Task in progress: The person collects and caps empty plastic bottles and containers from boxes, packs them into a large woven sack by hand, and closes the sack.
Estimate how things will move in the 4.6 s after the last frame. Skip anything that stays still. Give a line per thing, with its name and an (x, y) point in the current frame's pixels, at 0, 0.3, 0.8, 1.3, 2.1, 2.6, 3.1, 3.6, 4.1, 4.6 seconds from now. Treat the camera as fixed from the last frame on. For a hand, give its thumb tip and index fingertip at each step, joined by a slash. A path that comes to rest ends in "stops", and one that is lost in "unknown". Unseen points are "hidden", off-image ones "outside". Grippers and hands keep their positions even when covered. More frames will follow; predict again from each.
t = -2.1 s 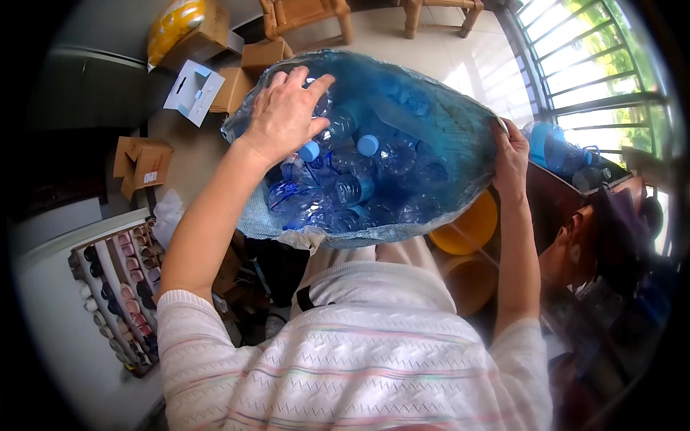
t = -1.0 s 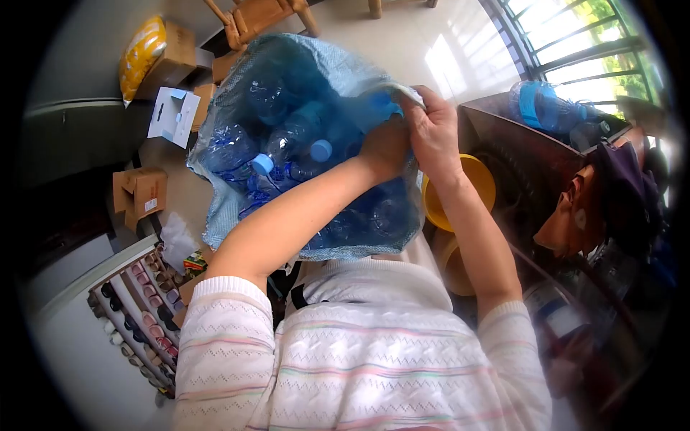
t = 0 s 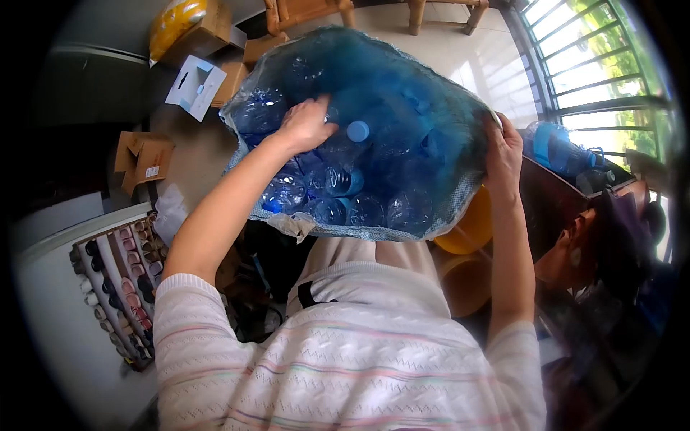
large blue woven sack: (361, 138) (365, 144) (376, 146) (364, 124) (376, 136) (377, 139) (295, 96) (253, 99) (251, 89) (252, 96)
left hand: (334, 128)/(327, 96) (336, 139)/(332, 106) (350, 143)/(336, 112) (242, 178)/(232, 187) (243, 187)/(255, 187) (230, 197)/(240, 201) (171, 148)/(182, 151) (144, 154)/(153, 153) (157, 125)/(163, 133) (208, 264)/(212, 261)
right hand: (487, 114)/(477, 111) (492, 130)/(482, 125) (500, 147)/(494, 143) (443, 124)/(441, 88) (297, 132)/(309, 123) (482, 123)/(488, 100) (283, 20)/(302, 36) (234, 39)/(251, 49) (246, 67)/(258, 59) (256, 51)/(263, 47)

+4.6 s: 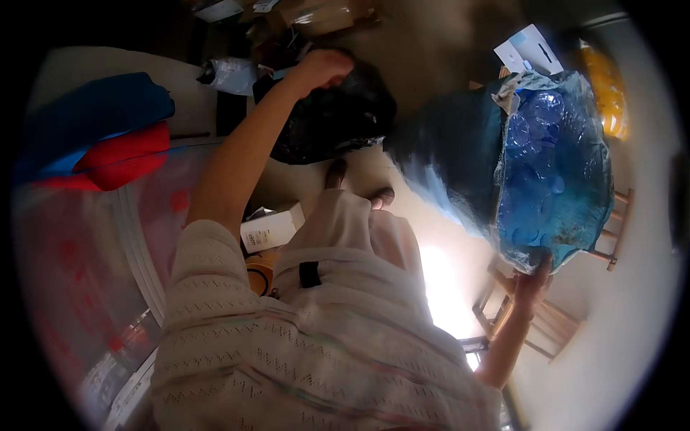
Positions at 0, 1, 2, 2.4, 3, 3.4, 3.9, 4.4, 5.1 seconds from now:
large blue woven sack: (512, 172) (494, 157) (494, 157) (494, 157) (494, 157) (494, 157) hidden hidden hidden
black garbage bag: (329, 113) (329, 113) (320, 110) (310, 121) (281, 127) (280, 116) (239, 63) stops
left hand: (350, 66)/(349, 67) (260, 150)/(264, 147) (276, 134)/(278, 135) (236, 172)/(238, 173) (226, 198)/(228, 197) (229, 174)/(231, 175) (276, 31)/(277, 32) (248, 23)/(250, 26) outside
right hand: (547, 260)/(547, 248) (366, 188)/(371, 189) (366, 202)/(365, 200) (339, 172)/(342, 175) (328, 128)/(325, 129) (340, 48)/(339, 53) outside outside outside

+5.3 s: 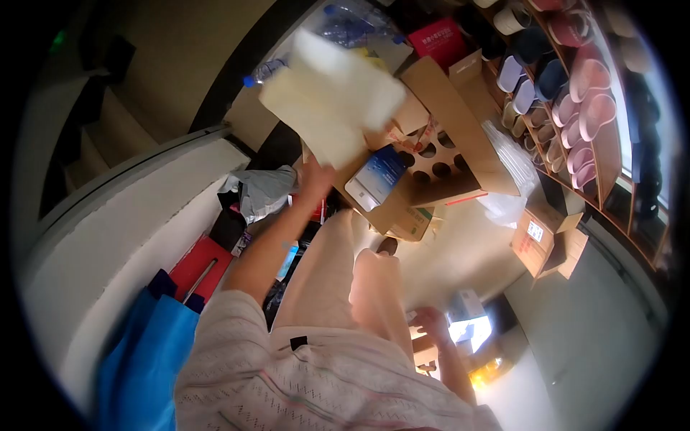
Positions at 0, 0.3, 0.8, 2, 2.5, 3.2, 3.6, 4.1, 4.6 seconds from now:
flattened yellow and red carton: (329, 97) (413, 179) (418, 192) stops
yellow detergent jug: (353, 83) (353, 83) (343, 83) (385, 159) (379, 150) stops
clear plastic container: hidden hidden hidden hidden hidden (323, 69) (321, 53) (300, 72) (330, 140)
clear water bottle with blue label: hidden hidden hidden hidden hidden hidden hidden (321, 68) (345, 122)
small clear bottle with blue cap: (266, 72) (266, 72) (266, 72) (266, 72) (266, 72) (272, 98) (288, 138) (254, 151) (254, 151)
left hand: (329, 166)/(322, 156) (378, 194)/(368, 176) (384, 96)/(383, 75) (359, 152)/(355, 144) (318, 70)/(302, 62) (331, 78)/(327, 71) (337, 59)/(329, 54) (286, 66)/(280, 68) (281, 148)/(283, 144)
right hand: (419, 313)/(416, 312) (422, 299)/(418, 299) (417, 298)/(413, 300) (414, 277)/(410, 276) (400, 280)/(396, 281) (405, 278)/(400, 278) (405, 280)/(401, 280) (405, 277)/(400, 276) (380, 179)/(389, 157)

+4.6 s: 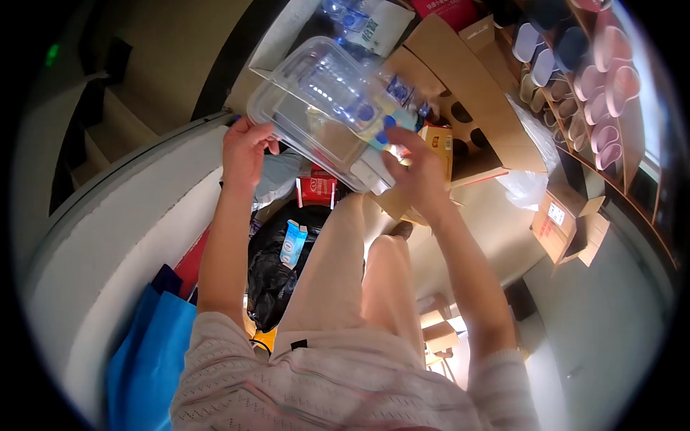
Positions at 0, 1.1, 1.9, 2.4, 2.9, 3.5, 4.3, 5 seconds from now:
clear plastic container: (323, 113) (511, 255) (487, 295) (479, 292) (517, 291) hidden hidden (522, 261)
clear water bottle with blue label: (340, 92) (452, 325) (454, 339) (449, 342) (494, 322) hidden hidden (543, 298)
blue bottle cap: (365, 112) (536, 280) (495, 261) (472, 252) (520, 274) (444, 280) (355, 245) (427, 267)
left hand: (267, 126)/(269, 122) (468, 252)/(473, 250) (490, 287)/(492, 280) (461, 262)/(471, 254) (522, 279)/(521, 273) (449, 287)/(455, 273) (357, 256)/(365, 239) (427, 280)/(429, 262)
right hand: (385, 156)/(395, 130) (459, 347)/(476, 318) (458, 355)/(472, 334) (458, 355)/(470, 334) (486, 346)/(504, 322) unknown

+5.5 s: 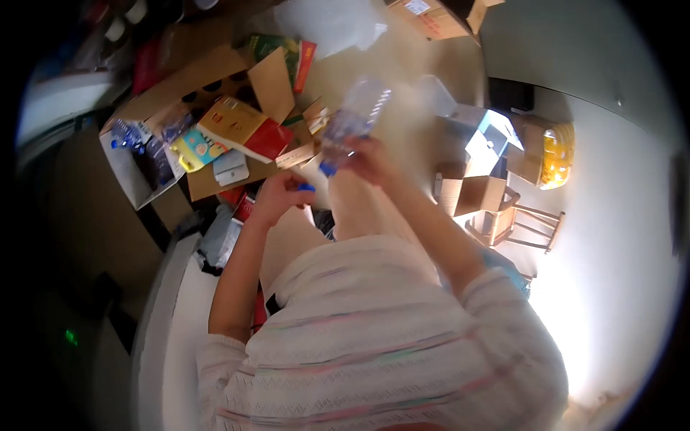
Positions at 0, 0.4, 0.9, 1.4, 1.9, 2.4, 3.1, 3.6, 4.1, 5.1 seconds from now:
clear water bottle with blue label: (354, 121) (353, 120) (254, 161) (255, 174) (278, 168) (504, 201) (522, 234) (512, 292) (507, 295) (505, 294)
clear water bottle with blue label: (176, 125) (176, 125) (176, 125) (182, 124) (165, 144) (437, 151) (515, 193) (509, 265) (504, 271) (502, 276)
blue bottle cap: (305, 189) (298, 177) hidden hidden hidden hidden hidden (524, 235) (531, 269) (531, 272)
left hand: (309, 199)/(305, 188) (304, 189)/(305, 167) (215, 186)/(218, 185) (167, 144)/(164, 130) (171, 162)/(171, 156) (452, 182)/(447, 174) (522, 213)/(523, 200) (532, 230)/(528, 232) (533, 267)/(535, 266) (531, 274)/(533, 268)
right hand: (348, 140)/(337, 131) (358, 131)/(341, 126) (258, 164)/(263, 171) (257, 175)/(264, 183) (286, 180)/(285, 185) (505, 236)/(478, 191) (517, 259)/(510, 230) (508, 309)/(503, 287) (506, 313)/(497, 289) (505, 311)/(497, 286)

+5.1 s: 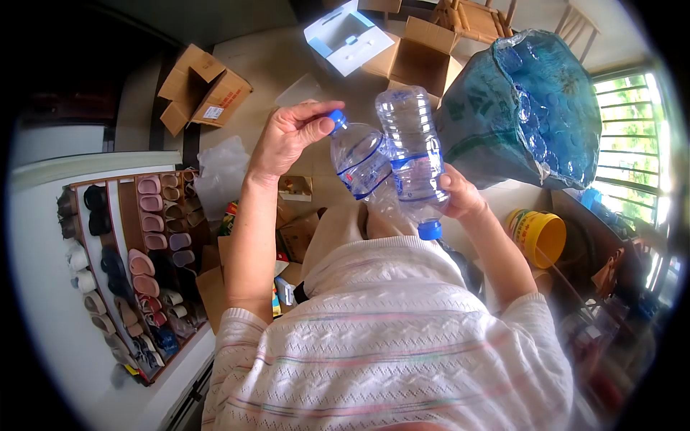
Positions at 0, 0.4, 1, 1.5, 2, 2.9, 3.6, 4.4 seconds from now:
clear water bottle with blue label: (413, 159) (536, 171) (528, 209) (510, 129) (505, 195) (466, 335) (545, 104) hidden
clear water bottle with blue label: (363, 164) (450, 83) hidden hidden hidden hidden hidden hidden
blue bottle cap: (336, 121) (378, 41) hidden hidden hidden hidden hidden hidden
left hand: (332, 126)/(340, 106) (374, 37)/(381, 27) (541, 178)/(571, 193) (478, 136)/(513, 106) (491, 204)/(500, 205) (459, 325)/(469, 328) (534, 91)/(563, 97) (308, 341)/(308, 347)
right hand: (443, 178)/(402, 165) (549, 203)/(511, 163) (549, 225)/(515, 205) (560, 151)/(539, 155) (553, 211)/(546, 213) (482, 374)/(455, 375) (334, 292)/(331, 286) (236, 314)/(236, 312)

